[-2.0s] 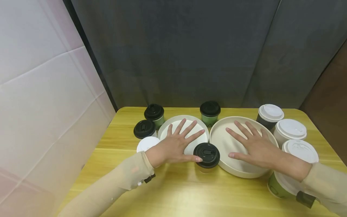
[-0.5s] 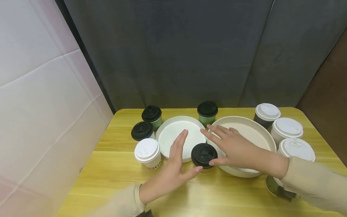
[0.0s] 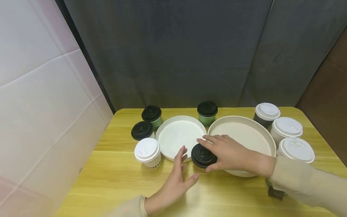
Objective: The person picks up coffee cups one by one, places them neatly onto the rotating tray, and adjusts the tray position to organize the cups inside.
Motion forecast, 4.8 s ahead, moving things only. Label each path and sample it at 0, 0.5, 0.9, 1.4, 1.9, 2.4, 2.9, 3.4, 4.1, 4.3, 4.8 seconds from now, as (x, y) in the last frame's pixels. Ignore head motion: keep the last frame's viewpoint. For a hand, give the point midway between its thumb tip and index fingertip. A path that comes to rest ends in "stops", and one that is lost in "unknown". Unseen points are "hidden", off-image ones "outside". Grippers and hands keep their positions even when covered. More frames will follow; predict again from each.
brown paper cup with black lid: (204, 159) (203, 159) (203, 158) (203, 158) (200, 149) (193, 139) (188, 139) (187, 142) stops
left hand: (184, 158) (187, 164) (189, 165) (190, 164) (186, 155) (180, 145) (176, 146) (176, 149) stops
right hand: (194, 154) (192, 156) (192, 156) (193, 154) (190, 144) (182, 136) (178, 136) (177, 139) stops

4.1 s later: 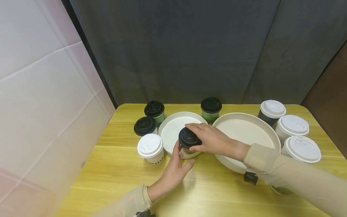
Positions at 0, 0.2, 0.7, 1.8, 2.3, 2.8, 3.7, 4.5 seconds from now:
brown paper cup with black lid: (190, 140) (190, 140) (190, 141) (191, 140) (191, 140) (191, 140) (181, 142) (181, 142)
left hand: (179, 147) (179, 147) (178, 147) (180, 160) (184, 174) unknown
right hand: (180, 137) (180, 137) (180, 137) (191, 135) (202, 146) (201, 151) unknown

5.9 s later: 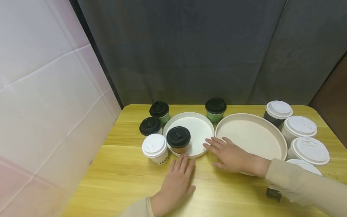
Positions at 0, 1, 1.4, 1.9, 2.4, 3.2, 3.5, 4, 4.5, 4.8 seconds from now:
brown paper cup with black lid: (179, 140) (175, 136) stops
left hand: (187, 171) (180, 168) (179, 168) (183, 167) (167, 149) (150, 141) stops

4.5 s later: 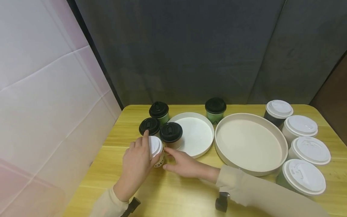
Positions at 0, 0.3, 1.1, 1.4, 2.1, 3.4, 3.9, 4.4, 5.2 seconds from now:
white lettered cup with white lid: (153, 151) (155, 153) (167, 155) (175, 156) (189, 146) (195, 139) stops
left hand: (146, 141) (148, 142) (163, 146) (171, 148) (184, 141) (190, 136) (190, 137) (189, 136) (187, 143)
right hand: (156, 155) (157, 155) (171, 163) (179, 165) (192, 155) (196, 147) (196, 148) (196, 148) (203, 147)

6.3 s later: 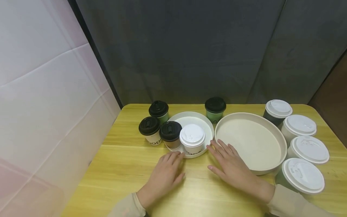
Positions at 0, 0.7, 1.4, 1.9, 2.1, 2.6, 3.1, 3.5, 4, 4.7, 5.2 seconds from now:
brown paper cup with black lid: (171, 134) (170, 133) (169, 127) (170, 125) (170, 123) (171, 120) (171, 120) (171, 120) (173, 118) (179, 116) (181, 115)
white lettered cup with white lid: (192, 139) (188, 140) (180, 140) (177, 139) (176, 138) (174, 137) (174, 137) (174, 137) (172, 135) (168, 129) (168, 127)
left hand: (177, 162) (171, 161) (162, 157) (159, 154) (158, 152) (156, 149) (177, 165) (187, 169) (181, 169) (172, 163) (168, 161)

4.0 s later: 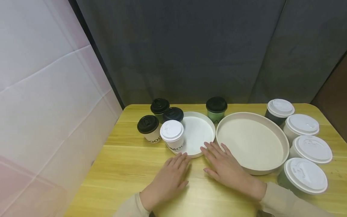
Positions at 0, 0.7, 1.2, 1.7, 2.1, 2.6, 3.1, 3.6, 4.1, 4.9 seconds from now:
brown paper cup with black lid: (173, 118) (180, 116) (182, 115) stops
white lettered cup with white lid: (173, 135) (169, 128) stops
white lettered cup with black lid: (150, 129) (150, 129) (150, 129) (150, 129) (150, 129) (151, 129) (151, 129) (150, 129) (148, 134) (149, 142)
left hand: (182, 168) (173, 163) (169, 161) (166, 152) (151, 133) (147, 122) (146, 121) (145, 122) (142, 125) (144, 132)

